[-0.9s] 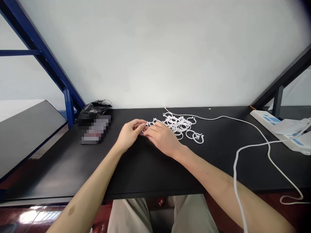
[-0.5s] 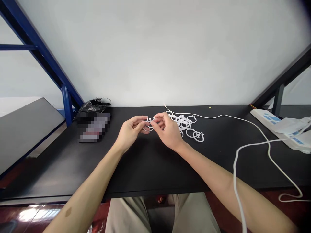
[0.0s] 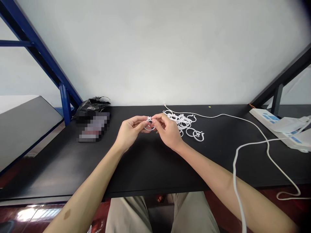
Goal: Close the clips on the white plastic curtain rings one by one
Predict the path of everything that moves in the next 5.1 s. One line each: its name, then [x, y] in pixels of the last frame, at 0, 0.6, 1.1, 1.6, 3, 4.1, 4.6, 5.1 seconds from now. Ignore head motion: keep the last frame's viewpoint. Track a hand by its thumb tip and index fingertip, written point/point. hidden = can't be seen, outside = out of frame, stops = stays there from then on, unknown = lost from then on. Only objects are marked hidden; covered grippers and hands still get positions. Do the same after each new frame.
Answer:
white plastic curtain ring: [150, 124] [148, 128] [149, 126] [151, 127] [124, 121] [127, 121] stops
left hand: [149, 121]/[150, 119] [149, 123]/[148, 124] [150, 124]/[149, 123] [150, 127]/[149, 125] [121, 118]/[122, 119] [147, 124]/[146, 121] [148, 124]/[145, 125] [148, 123]/[145, 124]
right hand: [153, 120]/[151, 121] [151, 122]/[149, 121] [151, 122]/[150, 120] [153, 123]/[151, 123] [154, 128]/[153, 129] [154, 122]/[154, 120] [151, 126]/[149, 126] [149, 128]/[147, 127]

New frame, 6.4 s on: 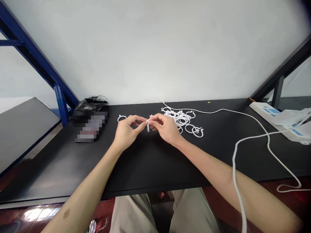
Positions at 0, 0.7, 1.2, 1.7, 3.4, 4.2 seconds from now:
white plastic curtain ring: [148, 126] [149, 127] [149, 126] [124, 117] [121, 123] [121, 123]
white plastic curtain ring: hidden hidden hidden [154, 119] [149, 125] [150, 125]
left hand: [147, 122]/[147, 122] [147, 123]/[147, 123] [147, 123]/[147, 122] [123, 118]/[122, 118] unknown
right hand: [148, 120]/[148, 123] [149, 120]/[149, 124] [149, 119]/[149, 122] [156, 123]/[155, 123] [148, 120]/[149, 121] [148, 120]/[149, 123]

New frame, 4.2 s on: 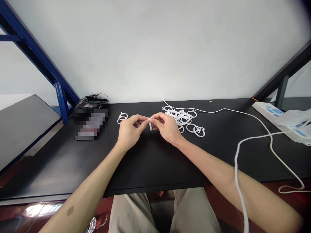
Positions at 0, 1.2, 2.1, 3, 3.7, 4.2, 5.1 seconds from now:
white plastic curtain ring: [150, 124] [123, 117] hidden hidden hidden hidden hidden
white plastic curtain ring: hidden [168, 132] [148, 127] [151, 125] [151, 126] [151, 124] hidden
left hand: [149, 120]/[148, 121] [122, 115]/[122, 116] [147, 123]/[148, 121] [150, 120]/[148, 120] [150, 122]/[148, 123] [149, 123]/[150, 120] [121, 115]/[120, 117]
right hand: [149, 118]/[150, 121] [168, 125]/[165, 125] [151, 122]/[150, 122] [149, 119]/[149, 121] [149, 120]/[150, 123] [151, 117]/[151, 120] [173, 109]/[173, 112]

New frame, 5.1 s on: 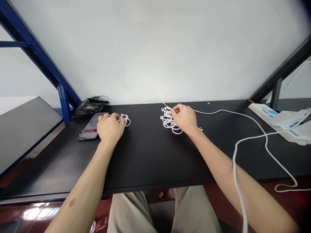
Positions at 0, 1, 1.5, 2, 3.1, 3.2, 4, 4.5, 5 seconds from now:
white plastic curtain ring: [172, 115] [148, 121] [151, 125] [151, 125] [122, 119] [122, 118] hidden hidden hidden
white plastic curtain ring: hidden hidden hidden hidden [170, 120] [170, 119] [148, 125] [147, 125] [151, 124]
left hand: [122, 117]/[121, 118] [148, 119]/[147, 119] [150, 121]/[149, 122] [149, 122]/[149, 124] [123, 117]/[122, 118] [125, 117]/[125, 117] [147, 122]/[147, 121] [147, 120]/[149, 120] [149, 121]/[149, 121]
right hand: [172, 110]/[173, 113] [150, 121]/[150, 119] [151, 120]/[150, 121] [151, 121]/[150, 123] [169, 116]/[172, 119] [170, 116]/[172, 119] [151, 123]/[153, 127] [149, 121]/[149, 119] [149, 120]/[150, 120]

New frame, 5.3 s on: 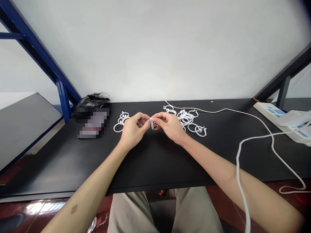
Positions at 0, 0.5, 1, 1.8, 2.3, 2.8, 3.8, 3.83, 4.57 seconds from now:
white plastic curtain ring: [152, 124] [153, 124] [138, 118] hidden hidden hidden hidden hidden [136, 119]
white plastic curtain ring: hidden hidden [158, 123] [149, 121] [152, 124] [151, 124] [152, 124] [152, 124] [123, 118]
left hand: [151, 120]/[150, 121] [151, 119]/[150, 120] [136, 116]/[136, 117] [148, 118]/[148, 117] [151, 120]/[150, 118] [152, 119]/[150, 120] [151, 119]/[150, 120] [152, 120]/[150, 120] [126, 113]/[126, 116]
right hand: [151, 119]/[151, 119] [152, 118]/[152, 120] [160, 118]/[159, 119] [150, 124]/[152, 124] [152, 120]/[151, 120] [152, 120]/[151, 121] [152, 120]/[152, 121] [151, 120]/[152, 122] [173, 114]/[172, 117]

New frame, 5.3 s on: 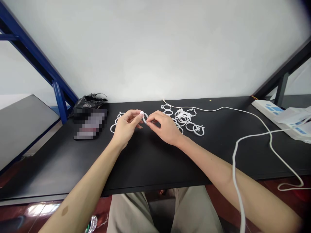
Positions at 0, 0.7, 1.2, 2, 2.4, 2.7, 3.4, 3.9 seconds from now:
white plastic curtain ring: [144, 118] [149, 124] [149, 125] [125, 120] hidden hidden hidden hidden
white plastic curtain ring: hidden hidden hidden [172, 113] [147, 114] [145, 118] [151, 124] [150, 124]
left hand: [144, 115]/[143, 114] [148, 120]/[147, 120] [148, 119]/[147, 121] [128, 117]/[128, 117] [146, 117]/[145, 115] [144, 114]/[143, 114] [149, 119]/[148, 119] [149, 119]/[147, 121]
right hand: [149, 123]/[147, 125] [149, 119]/[148, 121] [149, 119]/[148, 122] [171, 113]/[169, 115] [153, 119]/[151, 119] [148, 123]/[146, 123] [148, 118]/[149, 121] [150, 118]/[149, 121]

